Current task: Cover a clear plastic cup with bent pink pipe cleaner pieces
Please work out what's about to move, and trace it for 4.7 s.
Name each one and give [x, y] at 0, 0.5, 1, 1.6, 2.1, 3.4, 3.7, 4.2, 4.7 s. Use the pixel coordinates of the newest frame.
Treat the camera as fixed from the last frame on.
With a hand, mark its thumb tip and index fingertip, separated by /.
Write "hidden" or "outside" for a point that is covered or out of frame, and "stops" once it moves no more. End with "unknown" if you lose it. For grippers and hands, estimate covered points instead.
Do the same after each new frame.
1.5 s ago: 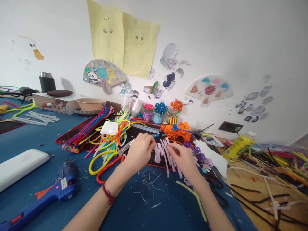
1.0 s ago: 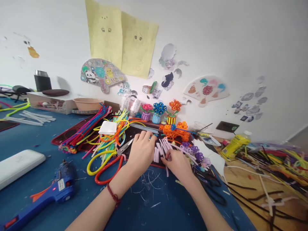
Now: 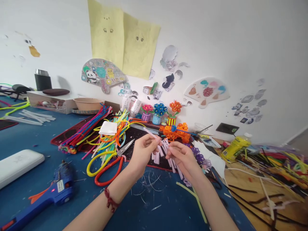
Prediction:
pink pipe cleaner piece: [154, 135] [168, 145] [175, 148] [175, 148] [173, 147] [171, 148] [172, 146] [167, 144] [166, 144]
left hand: [163, 139]/[161, 143] [171, 145]/[168, 156] [177, 153]/[170, 169] [176, 152]/[172, 166] [164, 156]/[165, 157] [156, 158]/[161, 162] [166, 150]/[167, 158] [163, 141]/[162, 140] [161, 140]/[159, 141]
right hand: [170, 149]/[169, 147] [179, 144]/[176, 147] [174, 147]/[169, 150] [174, 146]/[171, 152] [171, 145]/[169, 153] [175, 143]/[172, 146] [178, 142]/[174, 144] [175, 144]/[173, 146] [175, 145]/[174, 148]

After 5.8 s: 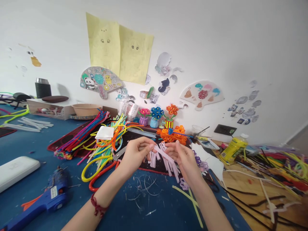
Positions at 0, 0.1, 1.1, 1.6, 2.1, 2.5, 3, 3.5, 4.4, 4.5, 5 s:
pink pipe cleaner piece: [163, 153] [165, 162] [159, 156] [159, 156] [158, 157] [158, 158] [159, 158] [161, 157] [161, 151] stops
left hand: [157, 146]/[156, 147] [161, 152]/[160, 154] [155, 156]/[153, 163] [162, 155]/[158, 158] [162, 157]/[157, 161] [158, 156]/[155, 159] [163, 158]/[160, 158] [156, 151]/[157, 150] [154, 156]/[158, 155] [156, 155]/[158, 150] [157, 152]/[157, 151]
right hand: [174, 143]/[165, 149] [164, 150]/[158, 158] [157, 156]/[161, 169] [159, 156]/[158, 164] [158, 158]/[161, 170] [157, 158]/[160, 171] [160, 157]/[156, 167] [161, 153]/[157, 157] [166, 149]/[167, 150] stops

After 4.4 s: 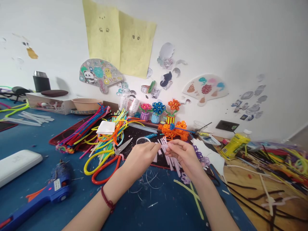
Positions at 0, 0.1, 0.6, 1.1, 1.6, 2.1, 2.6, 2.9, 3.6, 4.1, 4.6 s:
pink pipe cleaner piece: [163, 146] [163, 145] [163, 145] [164, 147] [165, 147] [165, 147] [167, 147] [169, 146] [168, 146] [168, 145] [173, 144]
left hand: [156, 151]/[160, 150] [157, 150]/[160, 145] [159, 147]/[159, 146] [164, 154]/[161, 155] [160, 153]/[156, 157] [160, 155]/[158, 159] [163, 153]/[163, 164] [165, 151]/[160, 160] [155, 155]/[156, 158] [156, 156]/[158, 160] [168, 151]/[166, 158]
right hand: [169, 144]/[169, 145] [169, 144]/[169, 145] [169, 144]/[169, 143] [165, 149]/[166, 139] [166, 147]/[167, 145] [164, 148]/[164, 151] [166, 146]/[168, 151] [168, 145]/[168, 151] [165, 144]/[166, 151] [165, 146]/[164, 150] [171, 143]/[172, 150]

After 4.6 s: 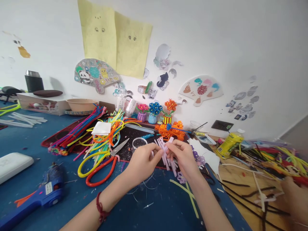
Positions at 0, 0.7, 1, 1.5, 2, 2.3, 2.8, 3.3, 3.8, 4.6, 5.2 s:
pink pipe cleaner piece: [168, 144] [165, 146] [166, 144] [159, 162] [155, 149] hidden hidden hidden hidden hidden hidden
pink pipe cleaner piece: hidden hidden hidden hidden hidden [163, 151] [147, 139] [150, 139] [164, 146] [165, 148] [164, 151]
left hand: [164, 151]/[162, 158] [153, 158]/[155, 163] [157, 155]/[156, 159] [160, 149]/[159, 152] [152, 141]/[152, 137] [147, 142]/[147, 143] [155, 141]/[155, 142] [152, 136]/[157, 144] [166, 149]/[160, 168] [166, 153]/[159, 172] [161, 152]/[159, 154]
right hand: [166, 144]/[168, 150] [161, 145]/[165, 153] [163, 143]/[163, 150] [154, 157]/[156, 163] [162, 154]/[162, 154] [165, 159]/[164, 161] [156, 152]/[158, 153] [170, 141]/[170, 140] [166, 147]/[166, 151] [164, 148]/[161, 148] [167, 142]/[167, 150]

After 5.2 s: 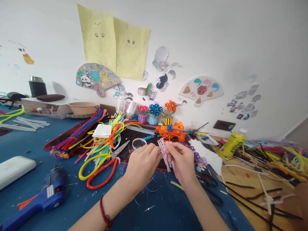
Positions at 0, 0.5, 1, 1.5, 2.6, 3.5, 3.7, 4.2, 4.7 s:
pink pipe cleaner piece: [164, 152] [163, 150] [160, 149] [160, 150] [162, 149] [157, 152] [157, 152] [158, 153] [156, 155]
left hand: [161, 154]/[159, 156] [162, 156]/[159, 159] [154, 155]/[155, 162] [154, 156]/[154, 162] [154, 156]/[156, 162] [154, 151]/[155, 155] [154, 150]/[153, 156] [159, 150]/[155, 153] [158, 152]/[156, 155]
right hand: [166, 143]/[167, 152] [162, 145]/[165, 154] [162, 145]/[163, 154] [163, 145]/[164, 153] [167, 143]/[168, 148] [157, 151]/[156, 157] [157, 152]/[154, 156] [158, 152]/[156, 157] [157, 154]/[152, 155]

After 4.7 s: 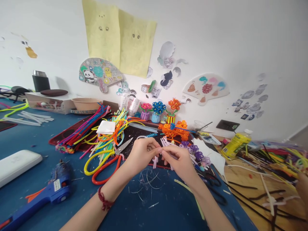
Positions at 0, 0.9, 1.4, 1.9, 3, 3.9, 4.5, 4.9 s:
pink pipe cleaner piece: [161, 153] [156, 146] hidden hidden hidden hidden hidden hidden
pink pipe cleaner piece: hidden [168, 150] [165, 136] [150, 137] [172, 146] [172, 149] [168, 147] [167, 148]
left hand: [163, 150]/[161, 153] [152, 142]/[155, 143] [156, 146]/[158, 148] [161, 139]/[161, 138] [173, 149]/[168, 166] [176, 158]/[166, 174] [168, 155]/[163, 156] [162, 155]/[161, 160]
right hand: [162, 152]/[157, 153] [168, 152]/[167, 153] [171, 145]/[171, 148] [165, 146]/[165, 146] [175, 145]/[173, 152] [173, 150]/[171, 153] [171, 142]/[171, 149] [170, 143]/[169, 149]

